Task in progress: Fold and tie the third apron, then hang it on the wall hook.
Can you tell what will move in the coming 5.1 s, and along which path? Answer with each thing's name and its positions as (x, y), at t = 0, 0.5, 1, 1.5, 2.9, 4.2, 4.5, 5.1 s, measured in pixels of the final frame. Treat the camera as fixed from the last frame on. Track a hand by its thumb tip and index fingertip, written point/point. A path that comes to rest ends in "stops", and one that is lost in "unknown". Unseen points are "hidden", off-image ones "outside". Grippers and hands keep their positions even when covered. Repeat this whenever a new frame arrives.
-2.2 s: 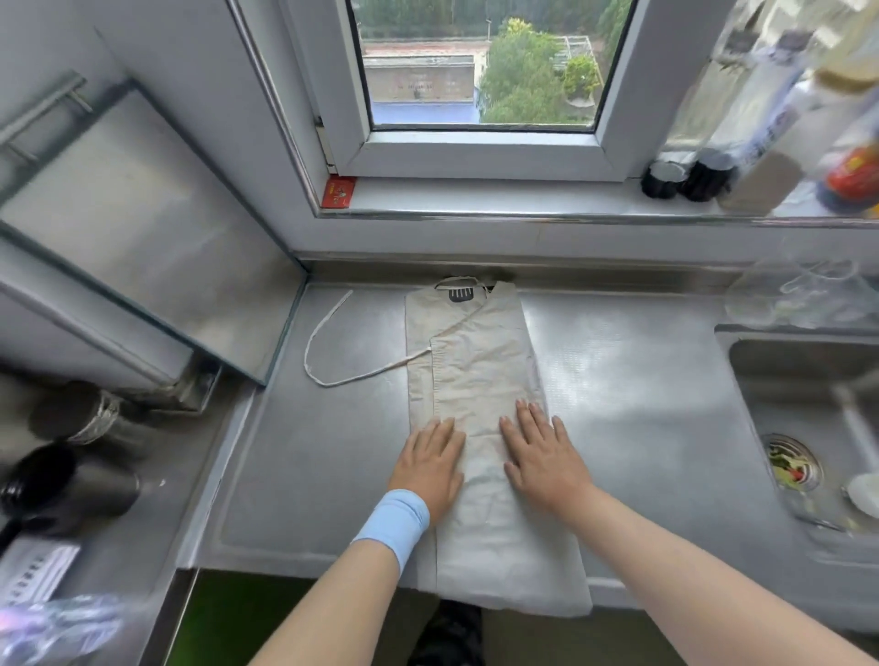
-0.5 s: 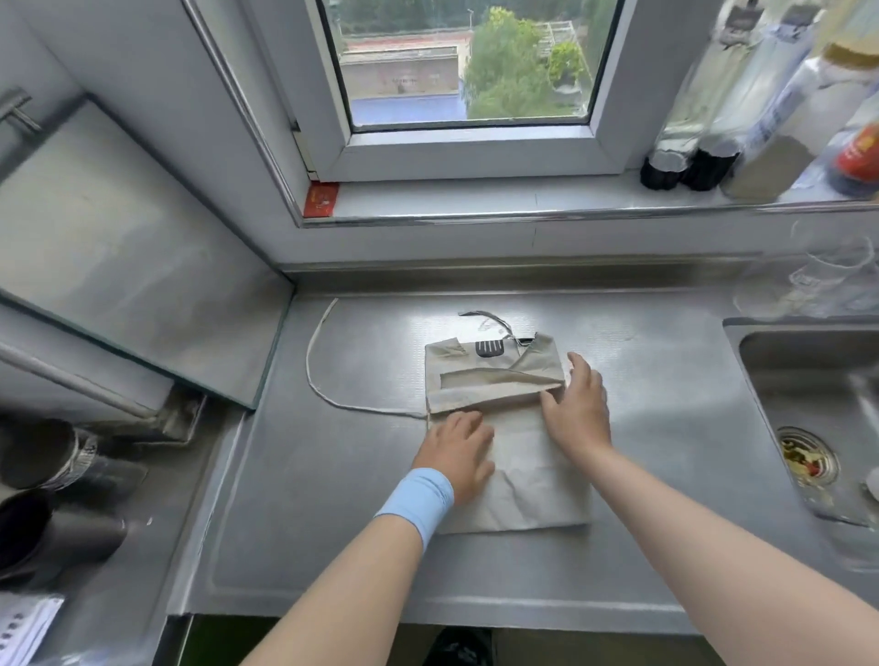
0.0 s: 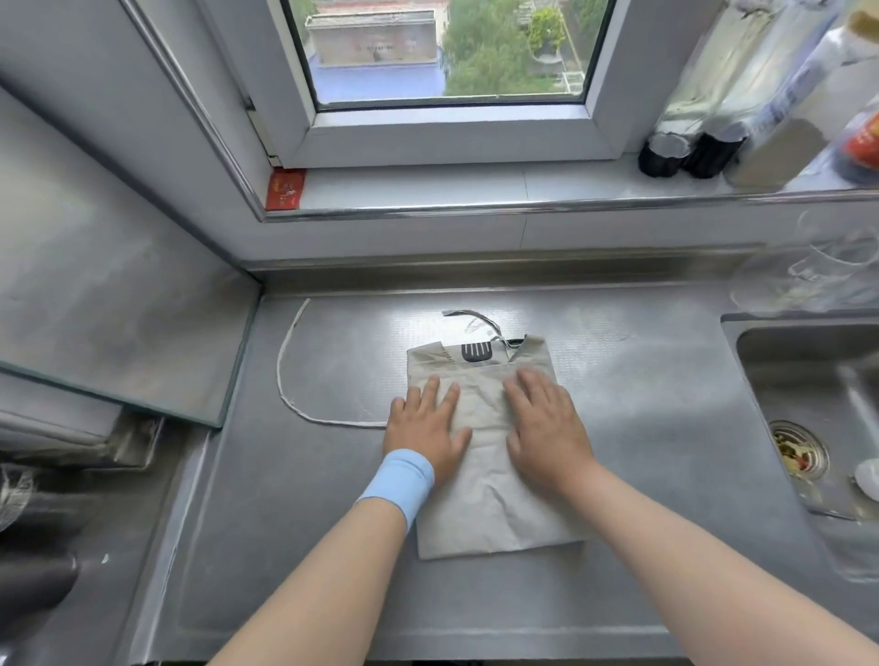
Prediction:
beige apron with black print: (489, 448) (487, 445) (491, 450) (484, 447) (466, 464) (475, 464) (475, 468) (469, 469)
left hand: (467, 425)/(453, 380) (479, 471)/(472, 432) (469, 536)/(461, 508) (463, 570)/(463, 506) (456, 469)/(454, 429) (469, 456)/(472, 408) (451, 461)/(462, 438) (449, 533)/(440, 510)
right hand: (517, 429)/(510, 386) (503, 462)/(506, 419) (529, 561)/(511, 501) (568, 521)/(543, 506) (481, 455)/(474, 414) (500, 287)/(500, 284) (494, 398)/(477, 374) (513, 526)/(506, 495)

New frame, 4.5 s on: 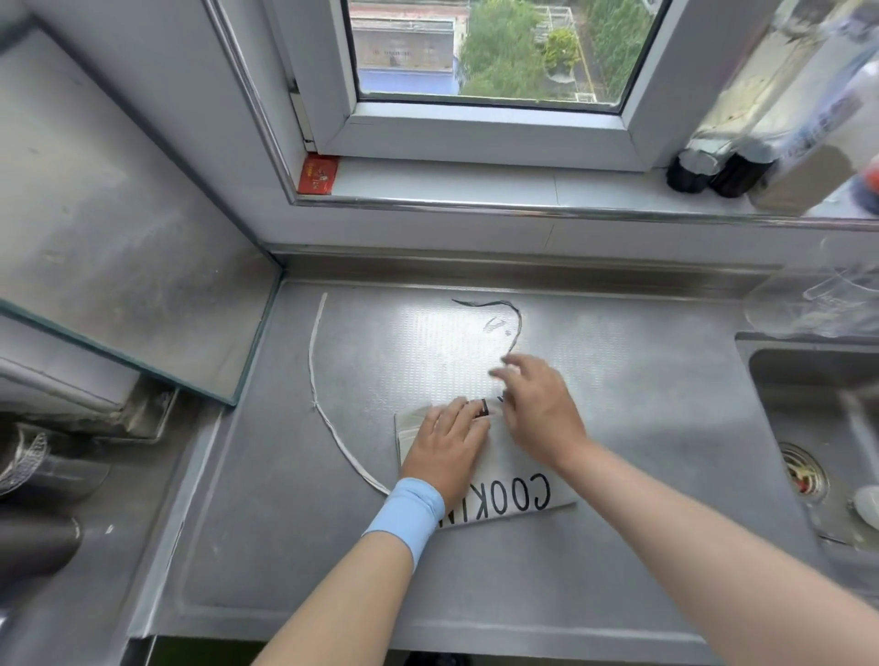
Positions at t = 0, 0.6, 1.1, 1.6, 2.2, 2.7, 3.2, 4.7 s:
beige apron with black print: (489, 464) (484, 465) (478, 450) (480, 447) (478, 438) (478, 437) (472, 425) (471, 419)
left hand: (466, 456)/(477, 434) (461, 526)/(453, 503) (437, 474)/(427, 476) (455, 512)/(461, 504) (441, 452)/(435, 451) (445, 500)/(450, 476) (432, 421)/(434, 418) (446, 415)/(456, 416)
right hand: (513, 396)/(498, 371) (526, 524)/(519, 492) (528, 457)/(533, 459) (534, 473)/(521, 468) (523, 443)/(520, 442) (524, 462)/(528, 453) (521, 421)/(528, 420) (507, 409)/(497, 410)

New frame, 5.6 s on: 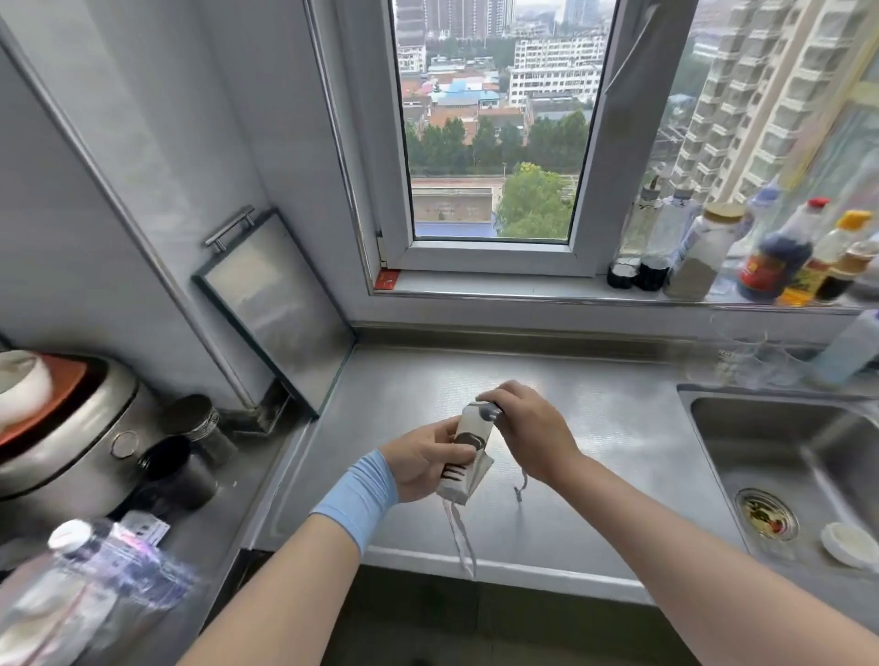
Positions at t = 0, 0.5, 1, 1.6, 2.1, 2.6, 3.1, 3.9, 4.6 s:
beige apron with black print: (468, 452) (446, 382) (427, 313) (412, 280) (435, 286) (449, 306) (411, 290) (427, 340) (405, 357)
left hand: (479, 455)/(493, 433) (460, 384)/(473, 386) (440, 329)/(441, 329) (427, 272)/(425, 290) (443, 310)/(438, 283) (446, 280)/(453, 302) (396, 269)/(411, 284) (419, 330)/(420, 339) (396, 344)/(408, 330)
right hand: (496, 411)/(483, 401) (449, 364)/(450, 373) (416, 291)/(419, 301) (427, 303)/(424, 317) (447, 258)/(440, 274) (428, 270)/(427, 266) (417, 336)/(404, 345) (428, 305)/(429, 314) (415, 362)/(404, 362)

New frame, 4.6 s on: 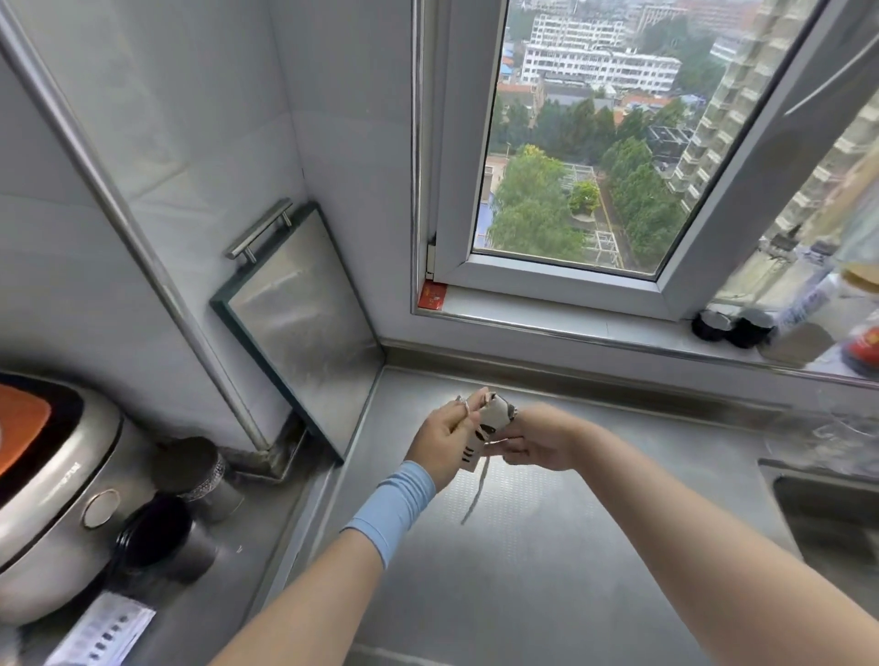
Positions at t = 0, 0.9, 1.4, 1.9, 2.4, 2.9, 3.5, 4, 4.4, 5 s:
beige apron with black print: (483, 428) (467, 499) (479, 530) (481, 534) (476, 541) (473, 541) (467, 519) (461, 522) (452, 518) (454, 517)
left hand: (476, 413)/(491, 394) (455, 492)/(464, 486) (466, 486)/(472, 501) (474, 496)/(477, 510) (467, 505)/(474, 489) (475, 521)/(464, 532) (420, 502)/(442, 513) (428, 515)/(435, 531) (440, 514)/(426, 538) (401, 523)/(398, 531)
right hand: (494, 433)/(479, 432) (465, 495)/(473, 472) (487, 501)/(483, 501) (485, 498)/(475, 493) (483, 512)/(484, 525) (476, 498)/(477, 514) (488, 494)/(489, 509) (477, 490)/(472, 499) (473, 506)/(481, 509) (473, 501)/(471, 496)

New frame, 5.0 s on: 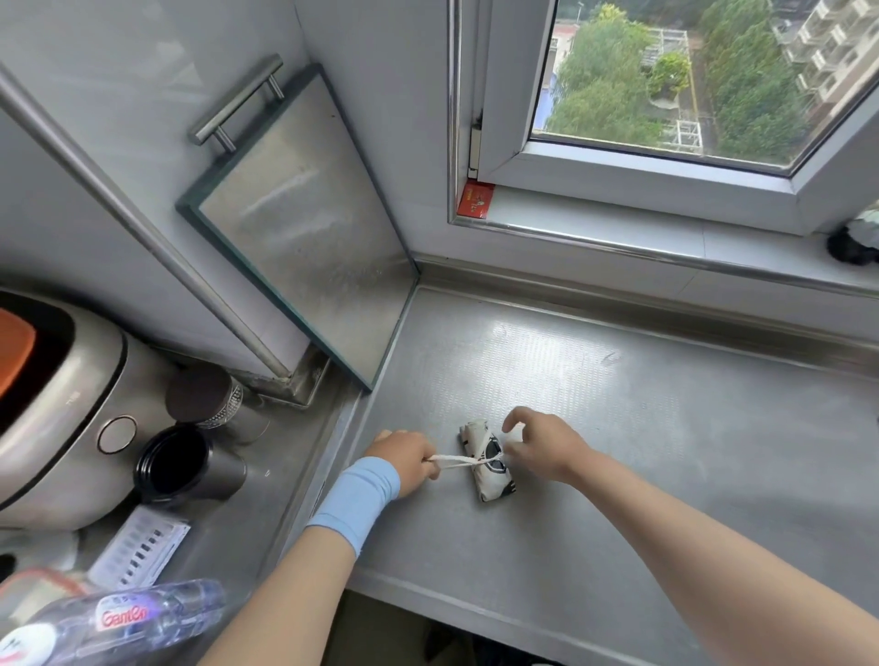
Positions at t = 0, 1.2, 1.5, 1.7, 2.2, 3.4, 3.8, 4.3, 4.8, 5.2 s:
beige apron with black print: (488, 461) (483, 459) (482, 466) (484, 465) (490, 446) (507, 467) (511, 465) (508, 481) (505, 460) (501, 459)
left hand: (429, 463)/(426, 469) (478, 436)/(477, 447) (489, 418)/(487, 432) (486, 414)/(483, 429) (487, 434)/(483, 451) (504, 438)/(500, 458) (498, 437)/(502, 449) (522, 459)/(508, 456) (490, 446)/(490, 458) (497, 447)/(502, 464)
right hand: (511, 446)/(509, 440) (501, 446)/(492, 435) (499, 442)/(490, 435) (493, 434)/(490, 430) (482, 425)/(486, 432) (497, 424)/(504, 437) (500, 428)/(505, 440) (520, 415)/(512, 420) (501, 471)/(506, 446) (498, 461)/(496, 452)

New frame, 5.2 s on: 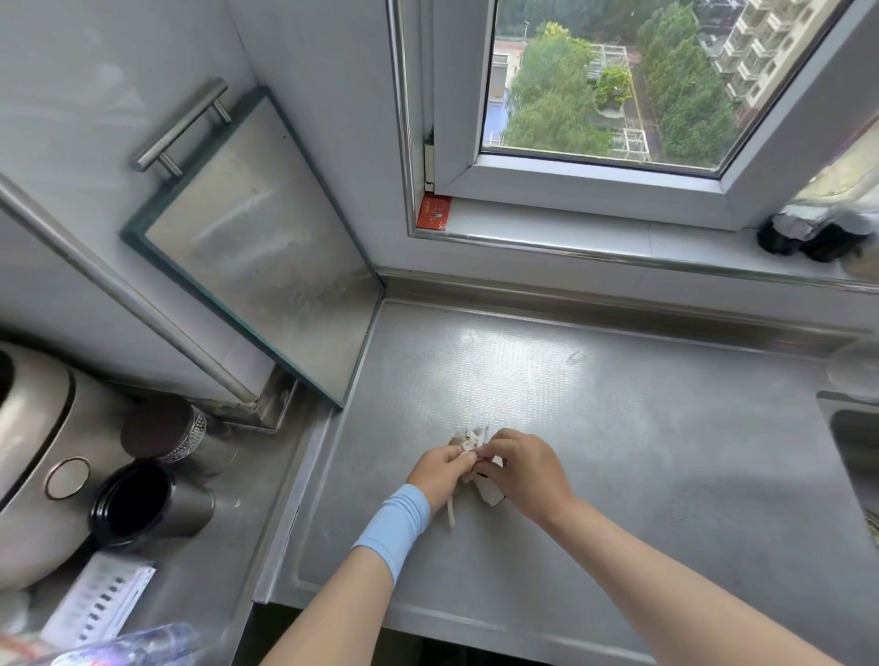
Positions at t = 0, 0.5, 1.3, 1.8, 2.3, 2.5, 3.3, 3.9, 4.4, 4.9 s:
beige apron with black print: (477, 464) (476, 471) (457, 446) (455, 437) (458, 442) (452, 441) (447, 438) (475, 231) outside hidden
left hand: (472, 453)/(477, 469) (446, 443)/(460, 468) (429, 439)/(441, 448) (428, 426)/(437, 430) (430, 435)/(434, 432) (428, 419)/(440, 427) (450, 454)/(431, 427) (509, 256)/(474, 222) outside unknown
right hand: (473, 467)/(471, 457) (493, 453)/(506, 471) (493, 446)/(490, 466) (472, 432)/(478, 447) (477, 436)/(490, 453) (481, 427)/(479, 427) (459, 452)/(464, 425) (478, 191)/(485, 215) outside unknown

